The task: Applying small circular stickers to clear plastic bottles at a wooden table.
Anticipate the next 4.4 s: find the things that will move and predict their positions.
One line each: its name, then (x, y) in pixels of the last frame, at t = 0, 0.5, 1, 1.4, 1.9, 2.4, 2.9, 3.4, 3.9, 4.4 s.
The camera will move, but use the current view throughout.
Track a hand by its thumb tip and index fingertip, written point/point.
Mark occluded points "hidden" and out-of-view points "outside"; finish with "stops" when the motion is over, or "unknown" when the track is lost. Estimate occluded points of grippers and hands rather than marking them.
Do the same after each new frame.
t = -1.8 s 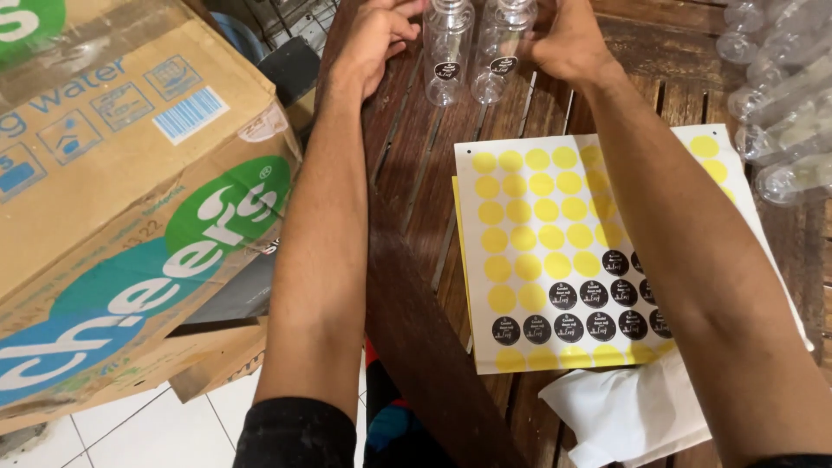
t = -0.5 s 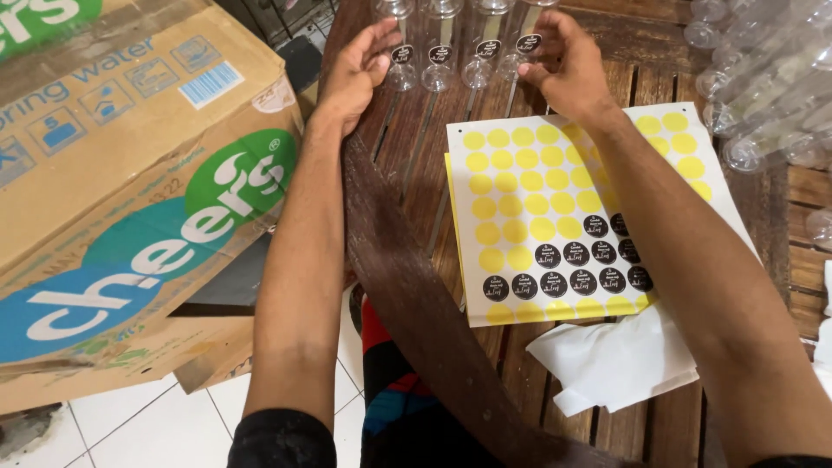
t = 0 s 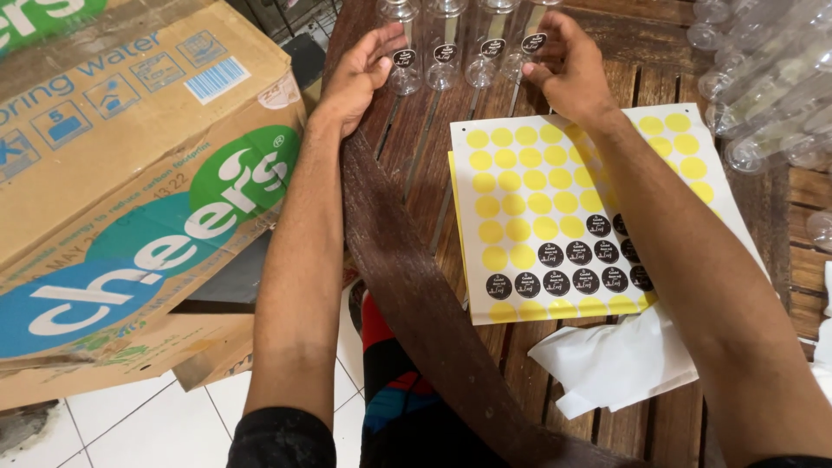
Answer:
clear plastic bottle with black sticker: (445, 42) (445, 42) (445, 42) (445, 42) (445, 42) (445, 40) (416, 18) (410, 12) (441, 19) (441, 19)
clear plastic bottle with black sticker: (491, 39) (491, 39) (491, 39) (491, 39) (491, 39) (488, 28) (468, 10) (464, 8) (487, 10) (487, 10)
clear plastic bottle with black sticker: (403, 45) (403, 43) (401, 9) (411, 0) outside outside stops
clear plastic bottle with black sticker: (533, 36) (533, 32) (498, 4) outside outside outside stops
left hand: (389, 70)/(401, 28) (388, 66)/(401, 28) (388, 28)/outside (398, 14)/outside (395, 15)/outside (455, 86)/(416, 38) (423, 66)/(405, 39) (423, 64)/(400, 32) (427, 70)/(390, 31) (463, 60)/(459, 58)
right hand: (524, 68)/(534, 26) (526, 64)/(532, 29) (502, 24)/outside (465, 17)/outside outside (479, 82)/(487, 51) (465, 67)/(469, 24) (462, 66)/(479, 27) (532, 94)/(545, 74) (682, 189)/(686, 167)

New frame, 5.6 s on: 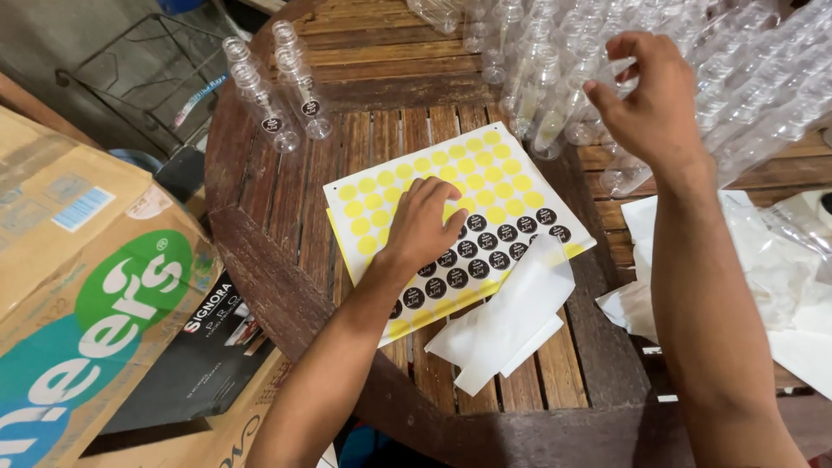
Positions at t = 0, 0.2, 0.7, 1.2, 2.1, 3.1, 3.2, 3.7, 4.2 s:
clear plastic bottle without sticker: (567, 107) (567, 107) (564, 111) (490, 150) (426, 142) (392, 138) (391, 142) (390, 155) (388, 156)
white tissue sheet: (504, 315) (504, 315) (504, 315) (504, 315) (488, 336) (668, 251) (654, 250) (605, 246) (605, 246)
folded white tissue: (533, 344) (533, 344) (533, 344) (533, 344) (509, 358) (661, 281) (634, 274) stops
left hand: (463, 212)/(457, 200) (461, 209)/(456, 200) (454, 197)/(453, 191) (466, 220)/(455, 176) (437, 200)/(418, 174) (409, 203)/(391, 179) (406, 209)/(390, 184) (401, 219)/(389, 192) (398, 217)/(386, 191)
right hand: (587, 85)/(607, 56) (581, 83)/(595, 51) (586, 66)/(592, 51) (533, 104)/(534, 73) (527, 354)/(484, 302) (704, 276)/(695, 236) (685, 271)/(681, 217) (450, 239)/(449, 227) (457, 229)/(452, 222)

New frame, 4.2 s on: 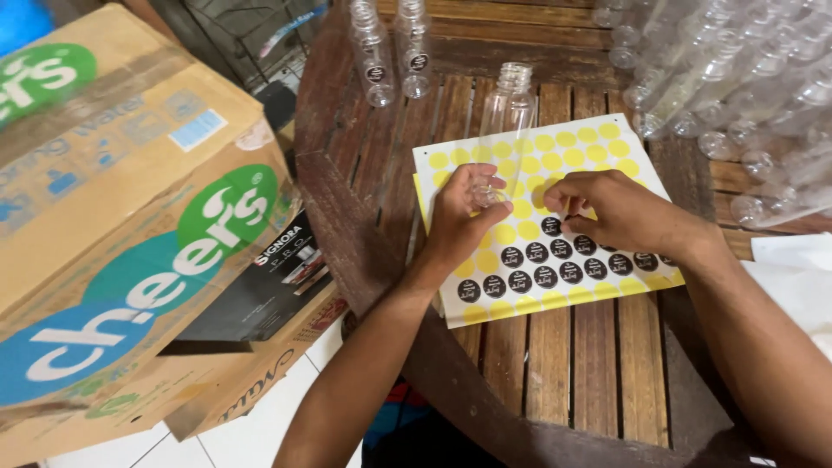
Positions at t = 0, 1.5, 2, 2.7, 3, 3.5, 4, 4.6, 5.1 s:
clear plastic bottle with black sticker: (373, 58) (373, 58) (371, 58) (346, 64) (341, 65) (337, 76) (521, 165) (496, 153) (459, 209)
clear plastic bottle without sticker: (503, 134) (458, 52) (481, 50) (711, 167) (711, 170) (723, 184) stops
white tissue sheet: (796, 289) (796, 289) (796, 289) (796, 289) (796, 289) (756, 292) (668, 280) (436, 247) (452, 196)
left hand: (510, 205)/(497, 173) (398, 90)/(334, 66) (389, 86)/(348, 67) (379, 87)/(350, 76) (373, 88)/(345, 80) (365, 100)/(350, 91) (508, 195)/(512, 154) (446, 216)/(485, 223) (444, 233)/(445, 176)
right hand: (565, 229)/(561, 221) (451, 85)/(477, 41) (475, 87)/(500, 43) (674, 194)/(685, 188) (680, 201)/(725, 176) (789, 285)/(788, 284) unknown

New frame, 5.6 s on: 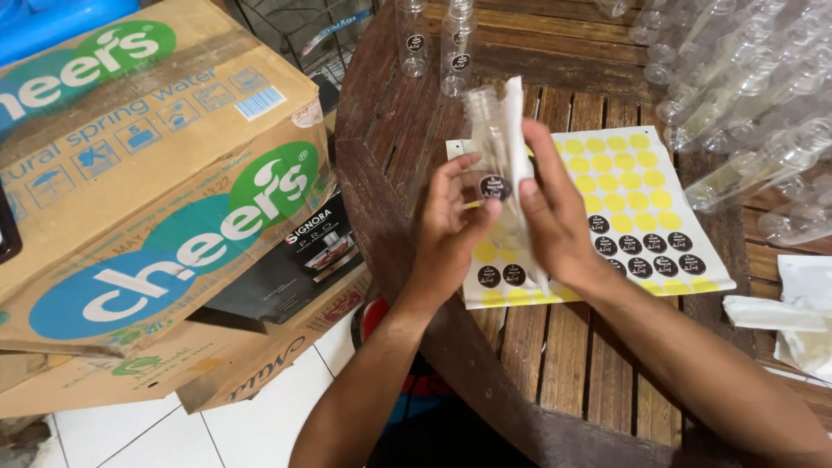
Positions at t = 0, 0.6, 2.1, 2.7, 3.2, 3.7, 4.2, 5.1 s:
clear plastic bottle with black sticker: (494, 166) (476, 187) (612, 174) (623, 170) (580, 151) (536, 148) (513, 161) (529, 236)
white tissue sheet: (517, 149) (499, 170) (698, 66) (773, 41) (607, 122) (584, 102) (580, 118) (543, 133)
left hand: (501, 205)/(477, 154) (492, 193)/(456, 140) (551, 221)/(578, 246) (554, 222)/(587, 250) (562, 205)/(562, 235) (560, 179)/(515, 135) (520, 166)/(499, 151) (523, 188)/(542, 193)
right hand: (527, 182)/(521, 125) (526, 175)/(494, 145) (705, 108)/(668, 127) (747, 86)/(667, 66) (614, 141)/(574, 153) (596, 149)/(538, 128) (602, 147)/(566, 149) (554, 181)/(518, 136)

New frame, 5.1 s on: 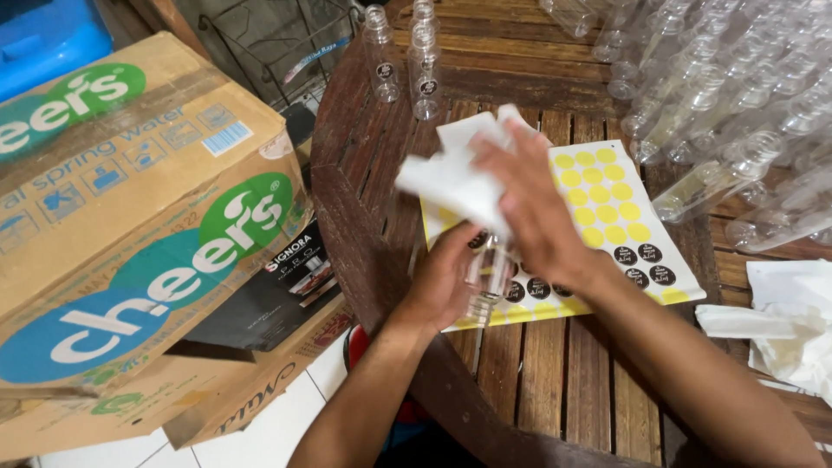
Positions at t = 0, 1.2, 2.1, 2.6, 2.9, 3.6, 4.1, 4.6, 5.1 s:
clear plastic bottle with black sticker: (487, 260) (500, 198) (495, 252) (471, 207) (461, 186) (478, 190) (521, 197) (503, 185) (544, 192)
white tissue sheet: (462, 172) (522, 135) (515, 251) (473, 165) (497, 238) (508, 165) (534, 171) (541, 153) (562, 145)
left hand: (480, 214)/(501, 216) (445, 240)/(442, 214) (446, 227)/(449, 212) (472, 182)/(453, 181) (396, 136)/(410, 122) (401, 155)/(409, 154) (474, 210)/(476, 182) (443, 176)/(443, 156) (506, 232)/(484, 204)
right hand: (504, 207)/(470, 164) (563, 139)/(533, 141) (508, 206)/(482, 207) (477, 213)/(459, 154) (503, 187)/(476, 215) (549, 157)/(523, 171) (575, 166)/(548, 160) (588, 185)/(561, 173) (608, 146)/(581, 141)

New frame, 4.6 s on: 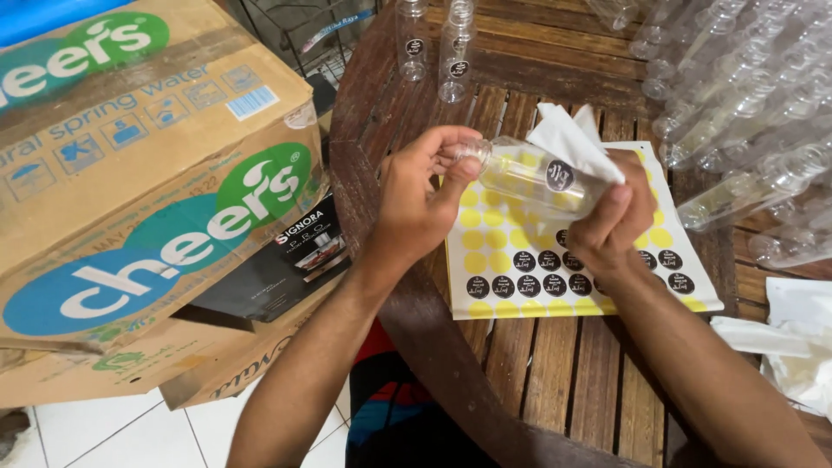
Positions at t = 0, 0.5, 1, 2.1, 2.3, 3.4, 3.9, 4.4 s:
clear plastic bottle with black sticker: (536, 175) (575, 187) (612, 162) (541, 215) (523, 231) (400, 64) stops
white tissue sheet: (575, 146) (594, 140) (579, 157) (605, 129) (575, 153) (609, 151) (598, 158) (592, 157)
left hand: (480, 162)/(479, 140) (537, 225)/(515, 194) (560, 237)/(538, 243) (532, 248)/(507, 240) (537, 248)/(513, 236) (364, 43)/(407, 26) (371, 39)/(413, 13) (384, 40)/(418, 9)
right hand: (622, 183)/(592, 168) (644, 145)/(613, 137) (666, 127)/(582, 108) (576, 190)/(548, 177) (544, 212)/(522, 203) (674, 104)/(670, 148) (657, 109)/(621, 133) (649, 110)/(630, 152)

